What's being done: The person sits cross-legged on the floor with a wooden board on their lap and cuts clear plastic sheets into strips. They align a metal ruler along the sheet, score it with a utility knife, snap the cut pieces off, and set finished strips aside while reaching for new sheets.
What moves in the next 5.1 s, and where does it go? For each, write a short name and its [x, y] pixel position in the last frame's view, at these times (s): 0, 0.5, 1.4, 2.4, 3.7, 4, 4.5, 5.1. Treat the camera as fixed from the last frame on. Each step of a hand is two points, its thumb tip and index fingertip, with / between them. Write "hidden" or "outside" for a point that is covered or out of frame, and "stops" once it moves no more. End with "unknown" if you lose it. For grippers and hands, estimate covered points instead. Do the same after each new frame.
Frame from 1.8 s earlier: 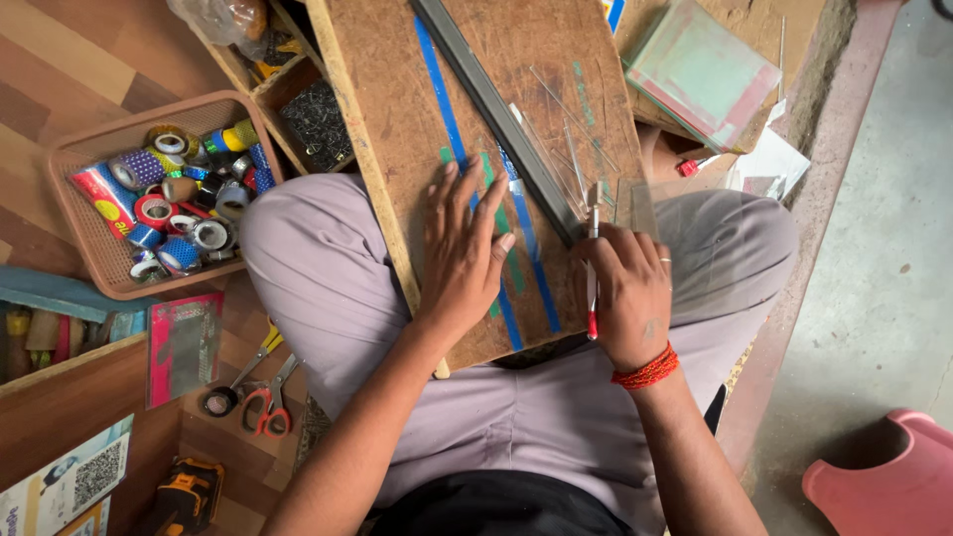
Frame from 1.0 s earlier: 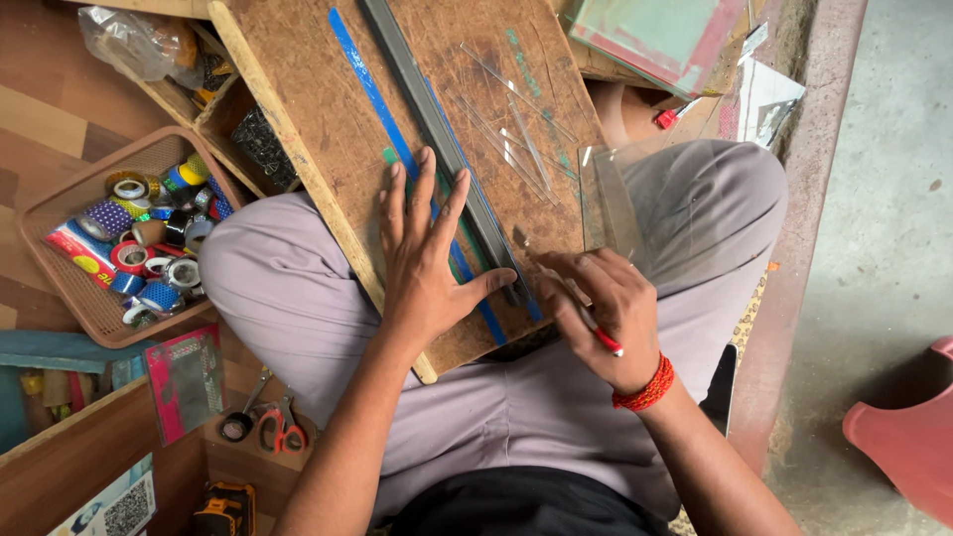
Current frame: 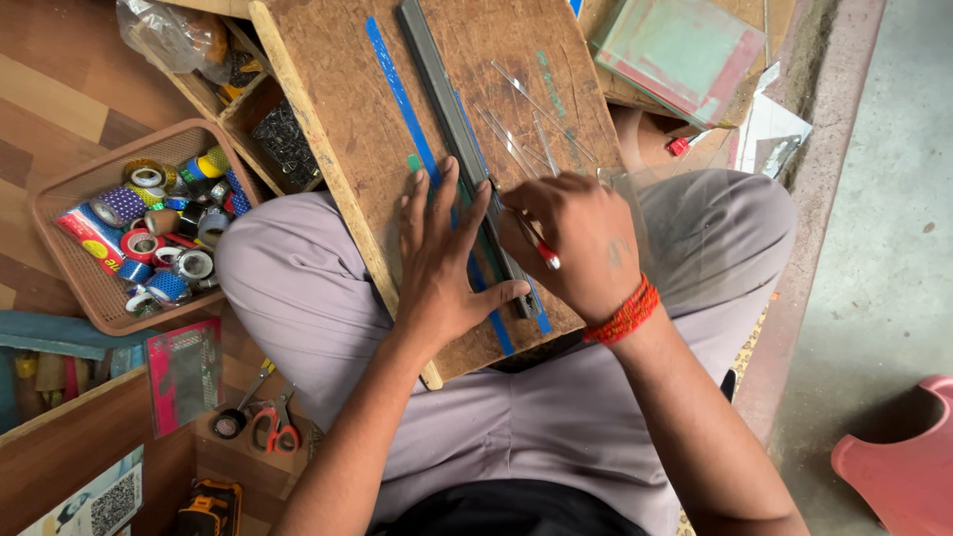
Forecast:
red-tipped metal cutter: [529, 234] [560, 322] [586, 286] [760, 55] [577, 259] [584, 278] [602, 287] [621, 295]
clear rectangular sheet: [468, 256] [468, 256] [473, 254] outside [458, 228] [460, 239] [468, 305] [507, 292]
left hand: [532, 287]/[484, 184] [534, 286]/[487, 181] [456, 281]/[409, 237] outside [433, 256]/[431, 259] [426, 276]/[425, 262] [422, 313]/[414, 329] [472, 313]/[479, 279]
right hand: [509, 224]/[509, 207] [535, 309]/[538, 297] [558, 282]/[560, 271] [675, 106]/[746, 38] [524, 265]/[568, 255] [539, 273]/[575, 276] [545, 303]/[586, 276] [566, 304]/[611, 292]

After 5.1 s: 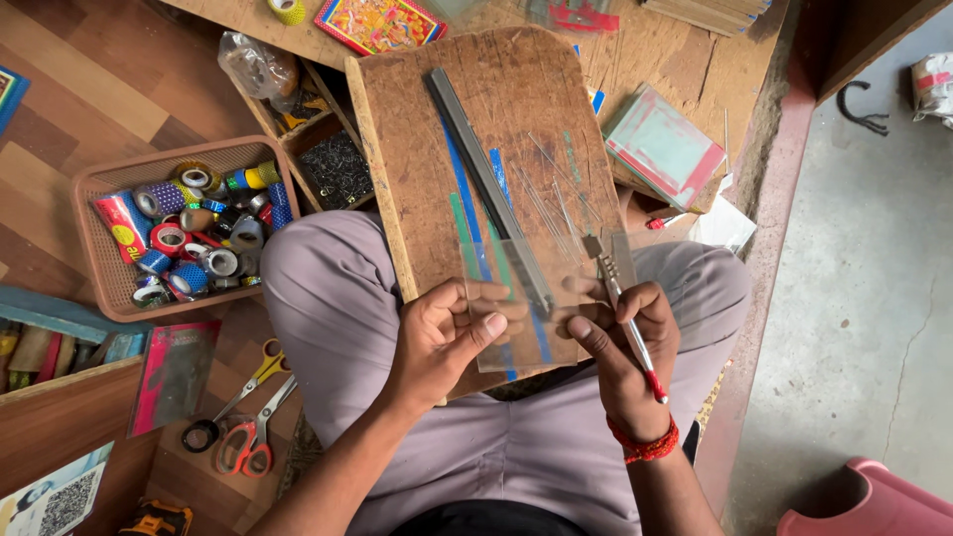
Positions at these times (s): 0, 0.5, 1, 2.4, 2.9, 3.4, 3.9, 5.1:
red-tipped metal cutter: [625, 317] [628, 318] [813, 129] [729, 270] [742, 277] [511, 314] [509, 307] [550, 354]
long grey metal ruler: [491, 191] [491, 191] [491, 191] [491, 191] [491, 191] [486, 178] [482, 166] [465, 219]
clear rectangular sheet: [536, 302] [526, 306] [765, 98] [725, 104] stops
clear rectangular sheet: hidden hidden hidden [640, 301] [474, 283] [456, 282] [444, 282] [451, 297]
left hand: [503, 319]/[507, 294] [497, 321]/[472, 349] [458, 288]/[462, 285] [592, 312]/[585, 275] [444, 292]/[432, 255] [381, 274]/[362, 248] [406, 294]/[401, 273] [499, 355]/[476, 250]
right hand: [579, 322]/[618, 314] [585, 323]/[622, 319] [783, 109]/[829, 107] [682, 283]/[729, 280] [705, 284]/[729, 278] [496, 327]/[503, 315] [500, 309]/[500, 301] [524, 371]/[532, 340]

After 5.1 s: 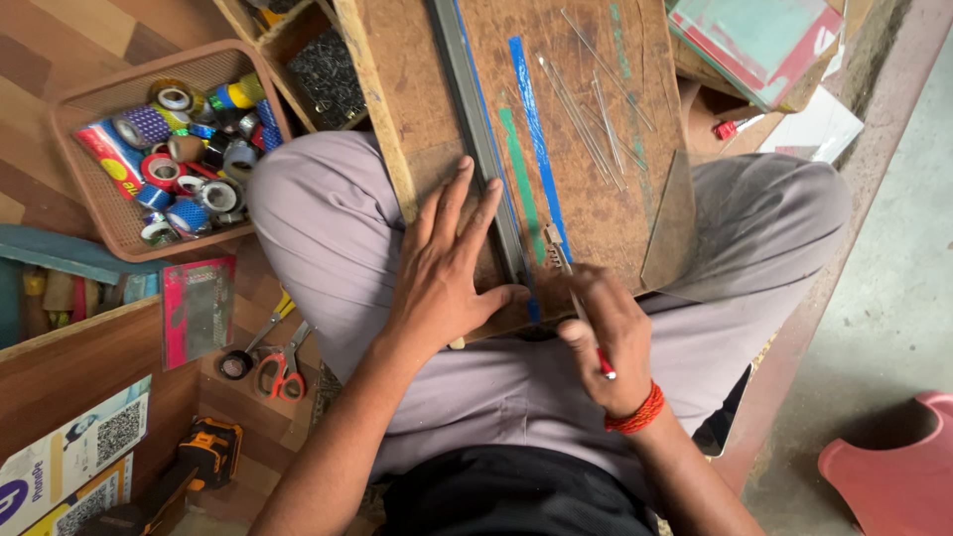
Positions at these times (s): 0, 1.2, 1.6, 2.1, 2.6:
red-tipped metal cutter: [579, 302] [528, 185] [528, 174] [581, 311] [615, 254]
long grey metal ruler: [479, 137] [480, 136] [479, 137] [485, 147] [513, 126]
clear rectangular sheet: [459, 238] [459, 238] [459, 238] [459, 238] [439, 214]
left hand: [522, 298]/[492, 178] [525, 301]/[490, 183] [525, 302]/[489, 181] [523, 286]/[491, 175] [486, 256]/[470, 114]
right hand: [548, 322]/[558, 285] [509, 187]/[515, 160] [502, 165]/[506, 155] [557, 306]/[559, 283] [584, 248]/[610, 242]

